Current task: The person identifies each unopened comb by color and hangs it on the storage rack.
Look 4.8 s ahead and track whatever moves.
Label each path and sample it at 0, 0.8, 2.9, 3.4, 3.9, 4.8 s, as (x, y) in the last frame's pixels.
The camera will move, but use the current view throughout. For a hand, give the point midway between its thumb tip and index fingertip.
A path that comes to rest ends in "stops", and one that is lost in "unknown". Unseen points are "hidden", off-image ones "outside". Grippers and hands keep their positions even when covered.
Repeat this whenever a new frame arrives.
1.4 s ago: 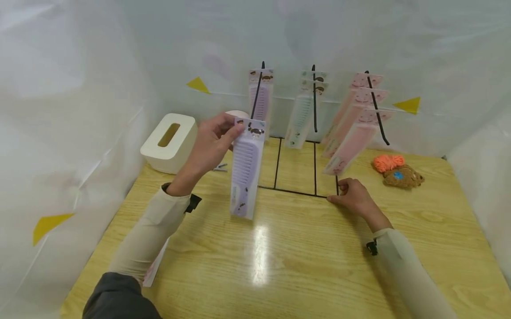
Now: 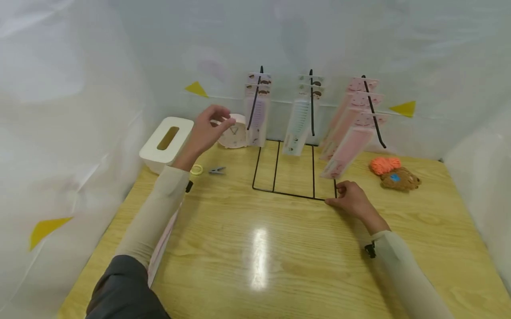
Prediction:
packaged pink comb: (165, 239) (157, 240) (349, 192) (354, 184) (354, 170) (355, 157)
left hand: (233, 117) (180, 190) (357, 177) (361, 168) (359, 157) (307, 177)

